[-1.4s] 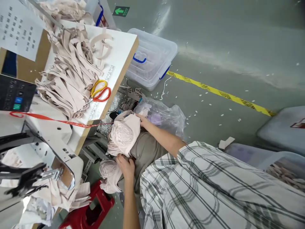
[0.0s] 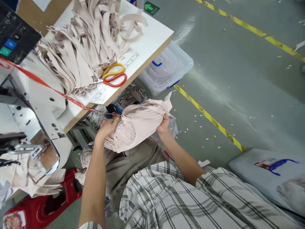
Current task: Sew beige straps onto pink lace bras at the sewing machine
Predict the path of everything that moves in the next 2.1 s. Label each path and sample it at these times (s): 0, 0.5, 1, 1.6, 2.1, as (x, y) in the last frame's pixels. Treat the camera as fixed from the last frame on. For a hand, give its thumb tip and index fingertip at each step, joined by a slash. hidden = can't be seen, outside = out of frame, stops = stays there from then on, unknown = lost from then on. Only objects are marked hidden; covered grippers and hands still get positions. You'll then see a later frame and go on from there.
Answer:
pink lace bra bundle: (133, 126) (127, 131) (125, 133) stops
left hand: (119, 119)/(118, 122) (128, 120)/(125, 118) (127, 126)/(122, 123) (122, 123)/(120, 117) (122, 120)/(125, 118)
right hand: (158, 112)/(150, 109) (147, 120)/(147, 117) (126, 123)/(122, 114) (127, 124)/(122, 111) (126, 121)/(125, 115)

